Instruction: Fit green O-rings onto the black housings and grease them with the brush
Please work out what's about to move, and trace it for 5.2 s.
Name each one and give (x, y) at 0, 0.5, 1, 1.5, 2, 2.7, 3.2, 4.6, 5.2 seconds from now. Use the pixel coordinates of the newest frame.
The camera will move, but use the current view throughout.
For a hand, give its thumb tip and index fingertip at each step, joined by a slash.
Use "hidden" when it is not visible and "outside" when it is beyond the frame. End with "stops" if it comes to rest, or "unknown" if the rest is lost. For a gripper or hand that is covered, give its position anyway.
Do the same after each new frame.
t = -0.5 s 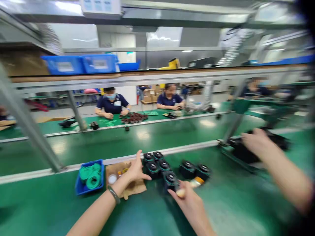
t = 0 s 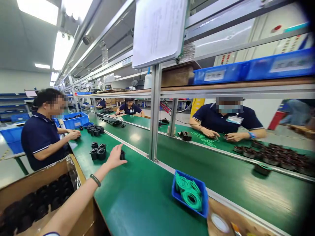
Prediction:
wooden brush with orange bristles: outside (138, 164) (128, 159) (179, 225) (190, 182) outside outside outside outside
black round housing: (121, 155) (120, 151) (123, 158) (167, 214) (180, 229) (180, 228) (181, 231) outside outside
black round housing: (101, 154) (101, 154) (116, 164) (155, 235) outside stops
black round housing: (94, 154) (94, 154) (107, 164) (139, 214) (149, 228) stops
black round housing: (102, 147) (102, 147) (116, 154) (155, 196) (164, 199) stops
black round housing: (94, 146) (94, 146) (114, 148) (153, 180) (162, 189) stops
green rubber O-ring: hidden hidden hidden hidden hidden (180, 226) (181, 230) outside outside
left hand: (127, 161)/(124, 144) (102, 140)/(102, 140) (120, 155)/(121, 154) (163, 198)/(164, 196) (164, 180)/(167, 175) outside/(177, 226) (179, 229)/(177, 228) outside outside/(200, 232)

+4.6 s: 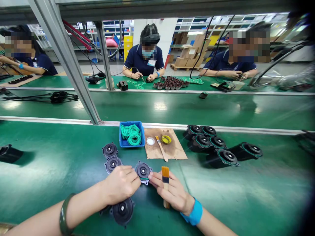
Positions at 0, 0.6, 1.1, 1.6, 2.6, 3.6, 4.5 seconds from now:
wooden brush with orange bristles: (166, 186) (186, 179) (173, 178) (172, 179) (169, 173) (158, 155) (168, 170)
left hand: (139, 178)/(135, 185) (138, 182)/(142, 164) (140, 183)/(148, 163) (140, 182)/(147, 163) (140, 182)/(147, 163) (139, 184)/(148, 144) (145, 183)/(149, 140)
right hand: (161, 189)/(152, 191) (181, 180)/(167, 171) (167, 181)/(164, 185) (161, 179)/(160, 182) (162, 172)/(163, 184) (152, 155)/(151, 164) (158, 169)/(156, 175)

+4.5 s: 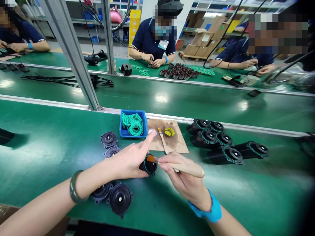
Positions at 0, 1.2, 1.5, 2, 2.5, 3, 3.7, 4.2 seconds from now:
wooden brush with orange bristles: (175, 166) (185, 188) (196, 154) (182, 125) (199, 146) (171, 172) (181, 178) (201, 177)
black round housing: (149, 164) (142, 159) (141, 159) (144, 159) (145, 159) (144, 160) (142, 160) (143, 163)
green rubber O-ring: (150, 164) (143, 159) (142, 159) (145, 159) (146, 160) (145, 160) (142, 160) (143, 163)
left hand: (145, 174)/(154, 131) (145, 172)/(149, 128) (146, 171)/(151, 129) (148, 170)/(154, 130) (150, 173)/(153, 130) (150, 171)/(156, 132) (145, 173)/(152, 130) (152, 180)/(161, 136)
right hand: (163, 164)/(160, 169) (176, 187)/(166, 186) (186, 151)/(178, 152) (177, 123)/(176, 129) (194, 142)/(184, 146) (162, 170)/(158, 174) (176, 175)/(168, 178) (192, 187)/(184, 172)

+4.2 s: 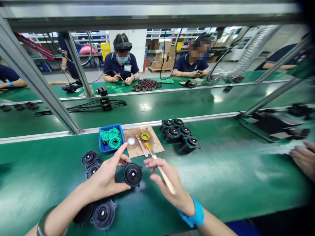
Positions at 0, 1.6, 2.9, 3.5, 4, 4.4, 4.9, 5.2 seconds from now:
wooden brush with orange bristles: (159, 168) (250, 124) (155, 128) (159, 132) (156, 134) (161, 148) (143, 195) (144, 196)
black round housing: (132, 174) (215, 127) stops
black round housing: (104, 214) (110, 214) (129, 196) stops
green rubber O-ring: (132, 174) (219, 125) stops
green rubber O-ring: hidden hidden hidden hidden (105, 136) (126, 192) (128, 198) (129, 198)
left hand: (129, 185)/(127, 143) (97, 225)/(113, 195) (128, 210)/(119, 180) (110, 138)/(109, 134) (103, 134)/(104, 136) (121, 207)/(125, 201) (125, 213)/(126, 203) (125, 212)/(125, 197)
right hand: (152, 178)/(150, 168) (222, 122)/(238, 117) (152, 127)/(152, 133) (157, 130)/(154, 131) (154, 133)/(151, 136) (156, 149)/(151, 148) (138, 220)/(132, 199) (137, 215)/(134, 200)

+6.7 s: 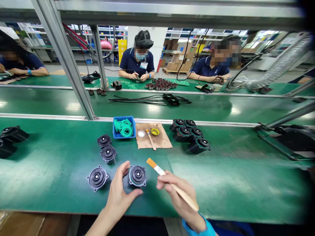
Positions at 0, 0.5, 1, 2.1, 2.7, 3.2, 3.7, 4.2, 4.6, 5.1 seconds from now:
wooden brush with orange bristles: (171, 184) (168, 175) (164, 175) (148, 152) (136, 153) (149, 168) (159, 193) (170, 208) (214, 190) (180, 184)
black round housing: (137, 176) (138, 178) (139, 178) (140, 178) (139, 177) (137, 176) (139, 176) (141, 177) (144, 181) (158, 187)
green rubber O-ring: (137, 176) (138, 176) (138, 176) (139, 176) (138, 175) (139, 175) (142, 175) (143, 176) (145, 180) (160, 186)
left hand: (138, 187)/(128, 164) (138, 187)/(132, 168) (139, 188)/(132, 168) (139, 189)/(134, 168) (140, 186)/(134, 167) (137, 182)/(136, 166) (135, 182)/(137, 165) (141, 188)/(136, 167) (146, 195)/(137, 169) (157, 200)/(143, 169)
right hand: (165, 186)/(156, 181) (170, 171)/(165, 175) (163, 170)/(159, 179) (145, 151)/(146, 161) (133, 156)/(138, 162) (142, 173)/(147, 178) (154, 193)/(156, 201) (169, 211)/(171, 220) (217, 197)/(200, 198) (167, 222)/(175, 183)

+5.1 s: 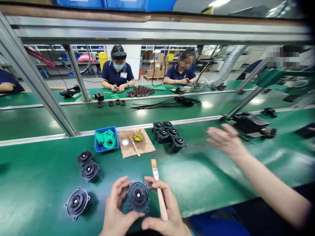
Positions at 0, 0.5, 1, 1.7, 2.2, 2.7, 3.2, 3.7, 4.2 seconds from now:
wooden brush with orange bristles: (158, 189) (171, 190) (180, 198) (213, 139) (199, 137) (183, 136) (146, 164) (130, 185) (126, 181)
black round housing: (138, 197) (149, 213) (165, 212) (198, 136) (195, 135) (191, 133) stops
black round housing: (78, 203) (78, 203) (78, 203) (78, 203) (79, 204) (113, 189) stops
green rubber O-ring: (138, 196) (149, 213) (165, 212) (200, 134) (197, 133) (193, 131) stops
left hand: (142, 210)/(126, 180) (143, 222)/(131, 182) (156, 218)/(139, 186) (148, 211)/(143, 191) (80, 214)/(71, 190) (95, 153)/(99, 151) (106, 169)/(110, 168) (110, 203)/(112, 191) (112, 205)/(109, 183)
right hand: (148, 233)/(154, 189) outside/(167, 193) outside/(182, 204) (195, 139)/(212, 140) unknown

